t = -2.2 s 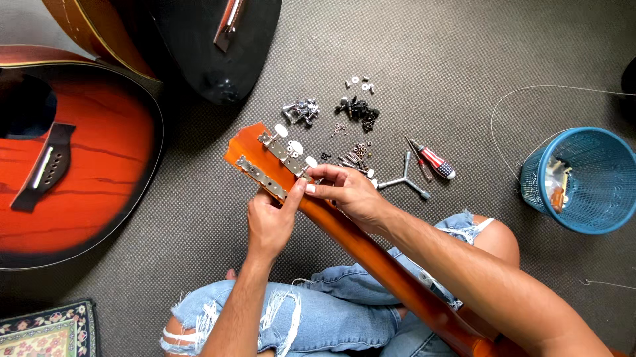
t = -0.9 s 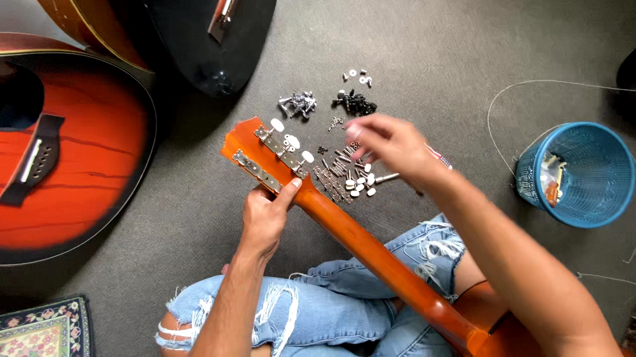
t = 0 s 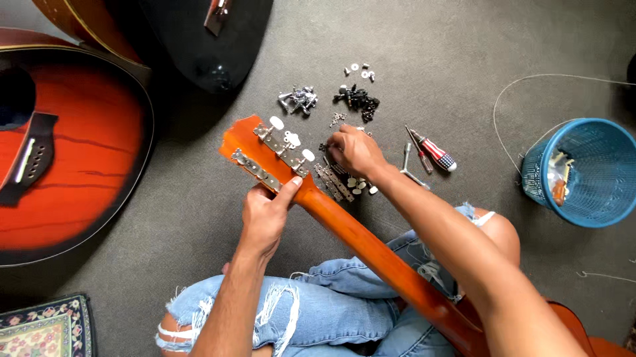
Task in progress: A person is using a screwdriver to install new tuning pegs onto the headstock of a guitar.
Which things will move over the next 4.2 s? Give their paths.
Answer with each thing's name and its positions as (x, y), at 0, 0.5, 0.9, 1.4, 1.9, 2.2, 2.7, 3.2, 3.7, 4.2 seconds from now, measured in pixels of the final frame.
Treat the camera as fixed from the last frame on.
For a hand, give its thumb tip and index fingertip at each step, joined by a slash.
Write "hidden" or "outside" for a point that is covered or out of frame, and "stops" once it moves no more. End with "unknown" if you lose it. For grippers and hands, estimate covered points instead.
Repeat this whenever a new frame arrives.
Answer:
stars-and-stripes screwdriver: (435, 153) (435, 153) (435, 153) (435, 153) (435, 153) (435, 153) (435, 153) (435, 153) (434, 149) (433, 116)
tiny dark screw: (327, 144) (327, 141) (302, 172) (295, 176) (296, 175) (296, 174) hidden hidden hidden hidden
left hand: (301, 177)/(296, 174) (301, 175)/(298, 178) (304, 178)/(299, 184) (303, 178)/(298, 185) (304, 179)/(299, 183) (302, 179)/(298, 182) (303, 178)/(300, 182) (304, 177)/(300, 167) (305, 180)/(301, 167) (303, 178)/(307, 164)
right hand: (333, 150)/(331, 149) (331, 145)/(328, 137) (308, 175)/(302, 172) (302, 178)/(297, 178) (303, 178)/(298, 176) (301, 175)/(299, 170) (310, 171)/(308, 166) (420, 145)/(417, 135) (442, 159)/(446, 148) (430, 127)/(443, 102)

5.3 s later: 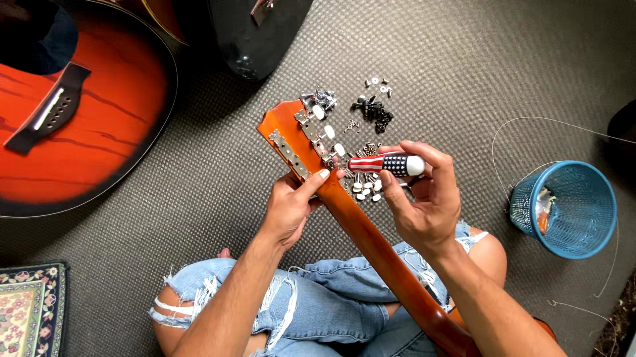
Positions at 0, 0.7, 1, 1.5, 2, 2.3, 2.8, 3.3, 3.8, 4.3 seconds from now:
stars-and-stripes screwdriver: (384, 164) (381, 165) (371, 174) (352, 178) (354, 174) (358, 173) (359, 178) (355, 178) (357, 172) (375, 171)
right hand: (382, 174)/(404, 146) (380, 174)/(401, 146) (370, 186)/(383, 157) (350, 187)/(355, 157) (364, 180)/(368, 160) (364, 176)/(372, 159) (365, 182)/(372, 155) (358, 190)/(370, 159) (360, 179)/(372, 154) (361, 173)/(374, 156)

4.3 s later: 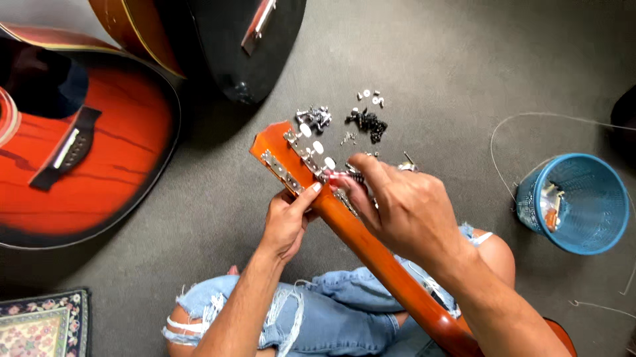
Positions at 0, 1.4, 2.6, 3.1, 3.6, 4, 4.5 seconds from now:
right hand: (343, 182)/(354, 165) (347, 193)/(345, 156) (350, 194)/(338, 157) (348, 190)/(346, 162) (341, 190)/(344, 158) (347, 183)/(347, 159) (341, 191)/(342, 164)

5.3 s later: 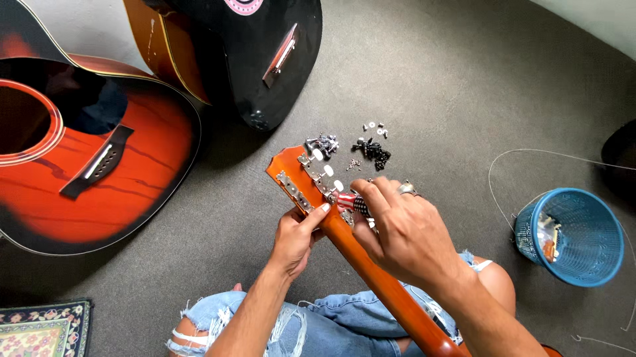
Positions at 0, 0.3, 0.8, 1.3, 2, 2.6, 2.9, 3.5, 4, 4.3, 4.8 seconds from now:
stars-and-stripes screwdriver: (355, 202) (353, 202) (354, 202) (354, 201) (353, 202) (350, 203) (354, 200) (352, 203) (345, 209) (337, 205) (347, 210)
left hand: (334, 204)/(331, 198) (333, 204)/(330, 198) (330, 205)/(328, 200) (330, 203)/(329, 197) (329, 205)/(324, 199) (328, 205)/(324, 200) stops
right hand: (352, 214)/(352, 190) (351, 215)/(353, 192) (358, 208)/(368, 202) (349, 208)/(351, 185) (352, 209)/(357, 195) (354, 207)/(369, 203) (351, 211)/(360, 183) (349, 215)/(359, 201) (345, 224)/(354, 212) stops

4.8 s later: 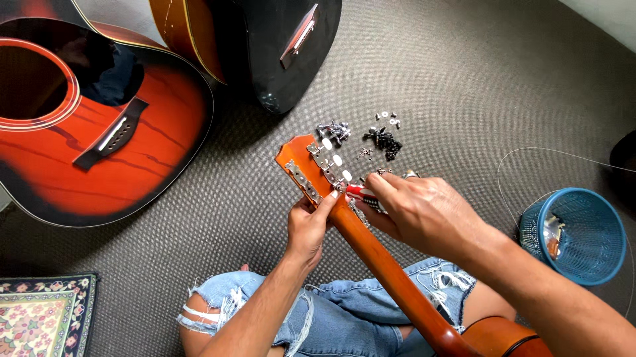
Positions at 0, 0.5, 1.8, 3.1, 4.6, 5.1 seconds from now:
stars-and-stripes screwdriver: (367, 196) (367, 191) (375, 191) (392, 189) (383, 192) (374, 196)
left hand: (339, 192)/(334, 189) (340, 192)/(334, 189) (339, 191)/(334, 187) (342, 195)/(343, 185) (338, 194)/(349, 187) (336, 194)/(354, 205)
right hand: (366, 212)/(374, 196) (358, 201)/(378, 191) (374, 207)/(377, 176) (390, 202)/(398, 178) (379, 206)/(394, 185) (363, 213)/(380, 184)

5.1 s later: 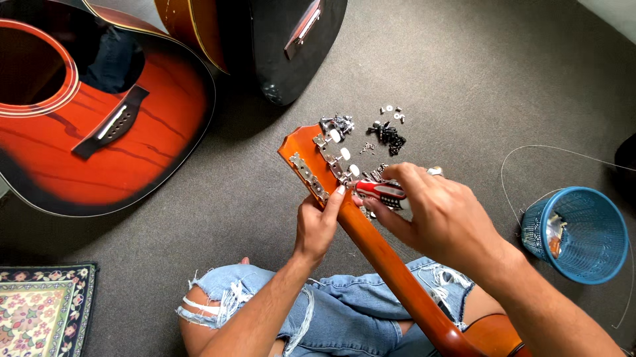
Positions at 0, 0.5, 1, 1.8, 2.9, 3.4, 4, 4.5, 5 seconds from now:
orange acoustic guitar: (390, 266) (390, 267) (389, 268) (393, 270) (396, 266) (388, 268) (393, 269) (389, 276) (395, 278)
stars-and-stripes screwdriver: (381, 191) (375, 194) (375, 193) (379, 194) (424, 197) (432, 192) (440, 192) (444, 205) (456, 202)
left hand: (340, 189)/(358, 200) (341, 192)/(357, 199) (343, 192)/(352, 209) (341, 191)/(344, 217) (349, 191)/(351, 184) (335, 199)/(323, 194) (329, 187)/(331, 176) (316, 186)/(315, 182) (331, 184)/(327, 179)
right hand: (369, 208)/(387, 180) (367, 209)/(385, 199) (365, 198)/(376, 194) (368, 195)/(388, 188) (412, 202)/(424, 187) (423, 197)/(435, 182) (430, 197)/(442, 183) (430, 202)/(435, 202) (442, 201)/(445, 190)

